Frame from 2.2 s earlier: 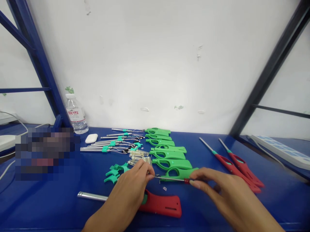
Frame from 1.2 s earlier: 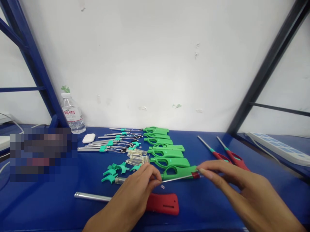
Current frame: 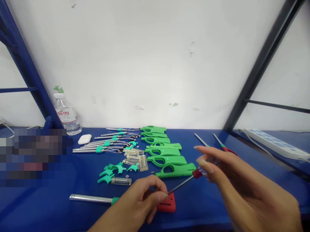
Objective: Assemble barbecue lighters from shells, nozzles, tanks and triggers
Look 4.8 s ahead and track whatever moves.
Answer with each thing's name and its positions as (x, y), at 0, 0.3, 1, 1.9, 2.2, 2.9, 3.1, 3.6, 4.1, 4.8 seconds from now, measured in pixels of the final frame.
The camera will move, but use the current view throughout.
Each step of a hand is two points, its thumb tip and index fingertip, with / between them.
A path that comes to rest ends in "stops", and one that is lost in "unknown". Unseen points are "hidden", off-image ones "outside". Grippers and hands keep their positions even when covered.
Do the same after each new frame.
small red-handled screwdriver: (195, 175) (194, 175) (184, 181) (179, 180) (179, 179) (178, 176) (178, 176) (177, 179) (178, 176) (179, 181)
left hand: (166, 191)/(165, 200) (169, 201)/(165, 200) (171, 197)/(174, 204) (167, 194)/(172, 203) (168, 190)/(175, 200) (166, 192)/(171, 202) (166, 192)/(171, 202) (168, 192)/(175, 202) (170, 192)/(176, 198) (171, 208)/(179, 192)
right hand: (206, 159)/(197, 151) (203, 161)/(197, 149) (183, 171)/(174, 168) (177, 169)/(169, 165) (176, 168)/(169, 163) (175, 162)/(168, 158) (175, 161)/(168, 157) (169, 167)/(163, 162) (176, 170)/(167, 162) (173, 173)/(167, 167)

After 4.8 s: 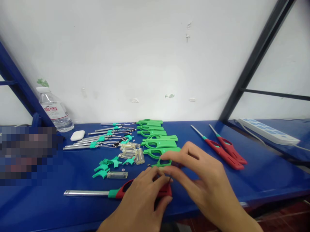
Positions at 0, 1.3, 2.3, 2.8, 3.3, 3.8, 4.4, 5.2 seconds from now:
left hand: (166, 198)/(174, 182) (168, 197)/(174, 187) (162, 195)/(176, 183) (165, 196)/(176, 186) (167, 196)/(175, 189) (169, 197)/(175, 190) (168, 199)/(175, 187) (167, 199)/(174, 190)
right hand: (167, 165)/(160, 160) (167, 157)/(175, 169) (170, 158)/(170, 168) (164, 165)/(180, 167) (176, 152)/(168, 166) (167, 165)/(170, 172) (166, 164)/(184, 172) (162, 167)/(185, 174)

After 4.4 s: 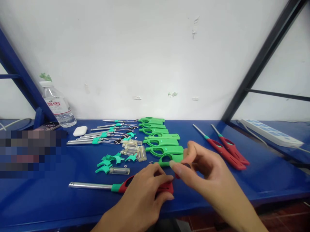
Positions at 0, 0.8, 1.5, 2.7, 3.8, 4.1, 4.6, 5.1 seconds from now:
red barbecue lighter: (128, 185) (129, 185) (128, 185) (128, 185) (128, 185) (128, 184) (122, 185) (122, 171)
small red-handled screwdriver: (179, 172) (182, 171) (180, 172) (182, 170) (196, 153) stops
left hand: (169, 196)/(177, 184) (169, 196)/(176, 187) (169, 196)/(176, 187) (170, 194)/(178, 182) (165, 195)/(172, 182) (162, 193)/(173, 185) unknown
right hand: (171, 161)/(189, 170) (168, 164)/(190, 172) (177, 157)/(186, 174) (172, 164)/(194, 170) (200, 155)/(206, 160) (207, 148)/(211, 154) (164, 163)/(172, 208) (163, 167)/(161, 185)

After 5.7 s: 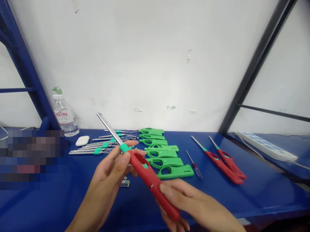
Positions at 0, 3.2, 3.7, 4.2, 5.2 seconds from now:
green lighter shell half: (175, 171) (175, 171) (175, 172) (177, 174) (189, 159)
metal nozzle with teal collar and wires: (97, 151) (97, 151) (96, 153) (95, 159) (98, 149)
left hand: (131, 150)/(133, 143) (109, 159)/(112, 155) (100, 160)/(105, 152) (94, 161)/(97, 160) (109, 146)/(114, 140)
right hand: (160, 181)/(157, 201) (210, 161)/(215, 166) (181, 172)/(179, 166) (180, 180)/(178, 171) (182, 163)/(183, 160)

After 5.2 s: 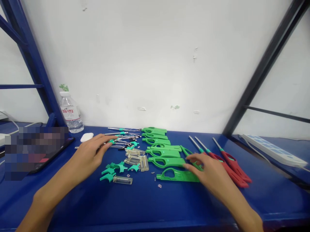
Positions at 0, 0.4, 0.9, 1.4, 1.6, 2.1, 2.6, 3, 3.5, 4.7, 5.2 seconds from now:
green lighter shell half: (193, 160) (191, 158) (196, 156) (183, 163) (184, 185) (169, 203) (167, 212) stops
metal nozzle with teal collar and wires: (103, 146) (118, 151) (118, 151) (121, 158) (123, 174) (126, 201) (133, 208) stops
left hand: (113, 143)/(118, 138) (127, 150)/(126, 148) (128, 150)/(128, 149) (132, 160)/(136, 157) (132, 177)/(138, 173) (128, 205)/(134, 192) (131, 210)/(142, 199) (129, 207)/(144, 203) (127, 207)/(145, 204) stops
right hand: (185, 164)/(186, 161) (182, 176)/(181, 169) (202, 158)/(198, 154) (193, 162)/(188, 160) (186, 179)/(179, 178) (177, 199)/(170, 195) (178, 200)/(171, 195) (178, 200)/(172, 199) (177, 199)/(170, 193) (173, 202)/(169, 200) (175, 199)/(175, 202)

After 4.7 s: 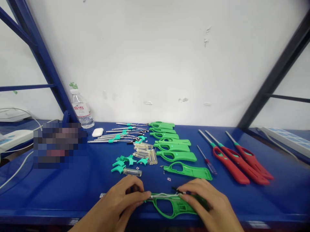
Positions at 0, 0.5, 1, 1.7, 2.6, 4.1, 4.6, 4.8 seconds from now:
clear plastic fuel tank: (132, 172) (132, 172) (132, 172) (133, 172) (149, 173) (179, 199) (189, 183) (190, 182)
left hand: (136, 197)/(157, 196) (136, 195)/(155, 196) (136, 195)/(155, 197) (130, 181)/(141, 176) (144, 173)/(149, 167) (174, 202)/(178, 198) (161, 172)/(168, 173) (167, 177)/(169, 178)
right hand: (182, 194)/(178, 192) (185, 192)/(184, 194) (183, 200)/(184, 205) (181, 207)/(183, 207) (180, 205)/(182, 207) (185, 209)/(181, 195) (193, 186)/(189, 185) (195, 186)/(190, 184)

